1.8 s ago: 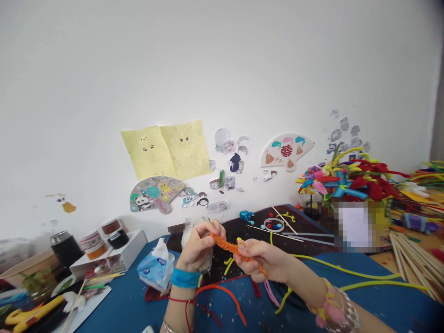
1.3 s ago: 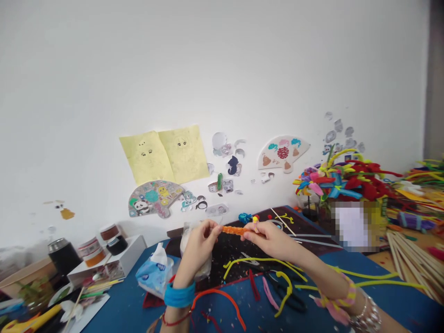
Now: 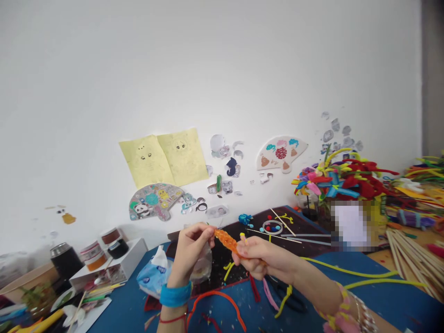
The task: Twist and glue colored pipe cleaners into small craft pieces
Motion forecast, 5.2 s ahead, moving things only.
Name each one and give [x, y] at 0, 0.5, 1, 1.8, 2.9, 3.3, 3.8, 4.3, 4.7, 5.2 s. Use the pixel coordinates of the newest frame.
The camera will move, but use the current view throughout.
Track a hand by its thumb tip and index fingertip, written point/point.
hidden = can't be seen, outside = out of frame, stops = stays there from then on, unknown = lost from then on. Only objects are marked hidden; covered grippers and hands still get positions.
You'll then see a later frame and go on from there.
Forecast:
twisted orange pipe cleaner: [229, 242] [227, 247] [226, 235] [229, 233] [241, 233] [241, 237] [240, 239] [241, 239] [242, 239] [237, 244]
left hand: [213, 228]/[215, 234] [213, 232]/[210, 242] [223, 229]/[224, 230] [223, 227]/[225, 236] [233, 228]/[233, 246] [233, 235]/[232, 256] [236, 235]/[243, 258] [240, 246]/[245, 241] [238, 246]/[237, 247] [234, 251]/[229, 252]
right hand: [236, 248]/[239, 262] [245, 249]/[242, 255] [232, 243]/[238, 264] [245, 227]/[246, 242] [244, 226]/[256, 243] [247, 227]/[259, 243] [250, 226]/[261, 244] [245, 223]/[252, 241] [246, 222]/[252, 244] [242, 234]/[251, 251]

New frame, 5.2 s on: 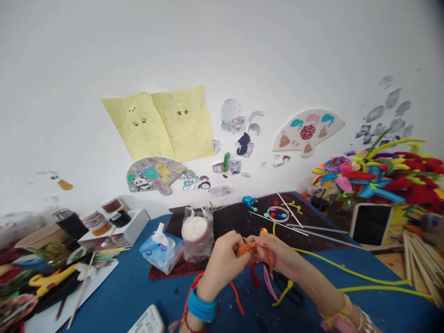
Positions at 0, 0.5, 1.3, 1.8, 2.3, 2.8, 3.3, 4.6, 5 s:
twisted orange pipe cleaner: [248, 248] [243, 267] [246, 255] [254, 258] [255, 254] [258, 256] [256, 251] [257, 263] [255, 256]
left hand: [243, 254]/[238, 256] [233, 266]/[239, 264] [245, 252]/[247, 255] [260, 255]/[259, 257] [253, 250]/[256, 253] [255, 249]/[253, 254] [257, 257]/[255, 257] [254, 263]/[252, 261] [258, 266]/[254, 261]
right hand: [256, 239]/[265, 261] [256, 279]/[258, 278] [250, 255]/[255, 253] [263, 240]/[264, 244] [261, 250]/[254, 238] [267, 252]/[264, 256] [257, 257]/[255, 248] [259, 269]/[252, 265] [265, 260]/[256, 253]

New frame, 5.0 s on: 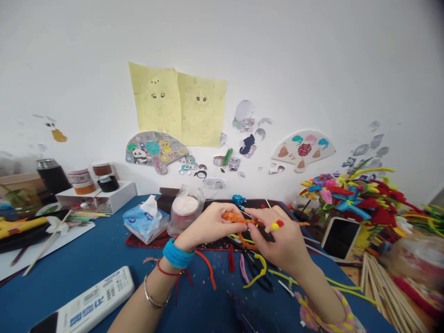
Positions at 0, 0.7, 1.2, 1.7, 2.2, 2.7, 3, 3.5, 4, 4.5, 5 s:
twisted orange pipe cleaner: [246, 221] [246, 223] [247, 226] [256, 220] [261, 230] [261, 223] [257, 219] [253, 225] [257, 230] [241, 213] [243, 211]
left hand: [248, 227]/[244, 226] [248, 224]/[245, 221] [247, 213]/[238, 223] [255, 224]/[249, 222] [250, 239]/[255, 246] [258, 217]/[255, 225] [250, 216]/[253, 218] [247, 216]/[248, 217] [262, 221]/[262, 220] [237, 203]/[238, 207] [237, 201]/[241, 208]
right hand: [254, 226]/[248, 219] [251, 226]/[247, 225] [248, 228]/[248, 227] [259, 219]/[260, 228] [266, 216]/[258, 221] [271, 221]/[264, 224] [269, 214]/[266, 222] [260, 215]/[256, 221] [259, 213]/[255, 220] [250, 215]/[247, 204] [258, 210]/[260, 223]

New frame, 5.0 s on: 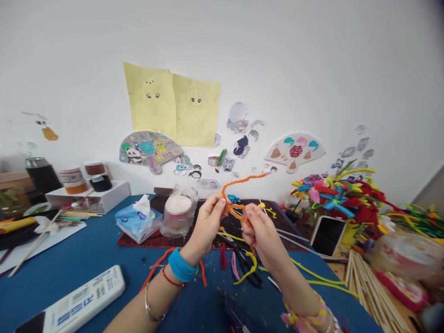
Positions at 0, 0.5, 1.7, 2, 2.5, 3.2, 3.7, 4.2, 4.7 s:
twisted orange pipe cleaner: [232, 209] [235, 211] [229, 224] [227, 222] [235, 222] [237, 215] [235, 216] [234, 221] [235, 216]
left hand: [226, 199]/[229, 206] [229, 202]/[234, 207] [235, 211]/[239, 216] [232, 210]/[235, 215] [234, 209]/[236, 215] [237, 206]/[237, 214] [235, 209]/[234, 217] [235, 209]/[231, 217] [232, 209]/[227, 209]
right hand: [245, 208]/[248, 220] [242, 207]/[240, 218] [224, 227]/[237, 240] [223, 226]/[238, 238] [239, 227]/[234, 239] [243, 222]/[241, 220] [239, 224]/[237, 218] [236, 226]/[233, 229] [231, 225]/[234, 217]

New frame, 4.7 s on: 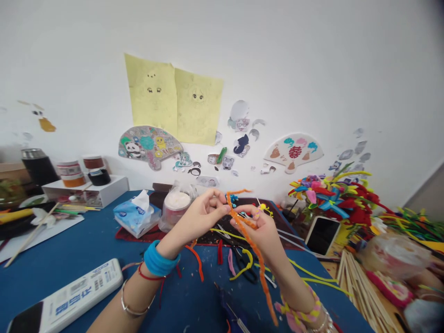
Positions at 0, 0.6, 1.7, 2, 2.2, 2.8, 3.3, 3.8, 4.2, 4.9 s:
twisted orange pipe cleaner: [234, 214] [235, 214] [251, 215] [247, 220] [243, 227] [237, 219] [238, 212] [240, 212] [230, 211] [234, 216]
left hand: [231, 206]/[226, 206] [233, 226]/[247, 220] [244, 212]/[247, 214] [247, 212]/[249, 218] [246, 214]/[247, 220] [241, 207]/[242, 205] [239, 210]/[242, 209] [238, 205]/[242, 210] [233, 199]/[232, 209] [237, 204]/[235, 214]
right hand: [230, 222]/[233, 215] [245, 234]/[230, 213] [260, 210]/[252, 206] [254, 230]/[247, 228] [245, 246]/[240, 249] [234, 236]/[242, 240] [238, 223]/[239, 222] [243, 219]/[246, 224] [237, 222]/[233, 223] [243, 221]/[238, 225]

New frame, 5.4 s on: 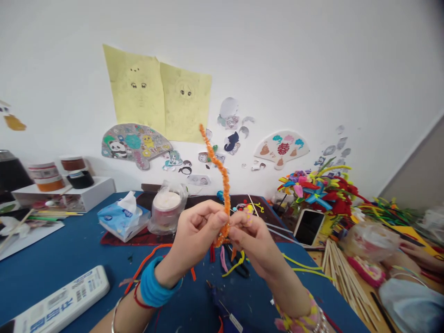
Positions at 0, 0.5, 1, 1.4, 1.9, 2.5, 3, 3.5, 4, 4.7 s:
twisted orange pipe cleaner: [227, 217] [223, 215] [223, 213] [222, 212] [222, 218] [224, 229] [227, 224] [225, 205] [230, 203] [223, 203]
left hand: [226, 212]/[225, 226] [221, 203]/[221, 210] [224, 206]/[223, 213] [222, 206]/[224, 211] [227, 221]/[224, 218] [226, 227]/[222, 234] [226, 228]/[219, 228] [210, 215]/[205, 218] [205, 220]/[201, 227] [220, 208]/[226, 212]
right hand: [228, 229]/[227, 235] [231, 217]/[230, 221] [233, 216]/[226, 216] [232, 216]/[229, 217] [233, 223]/[230, 222] [233, 226]/[230, 230] [233, 219]/[230, 221] [245, 202]/[243, 205] [270, 191]/[270, 194] [243, 201]/[244, 203]

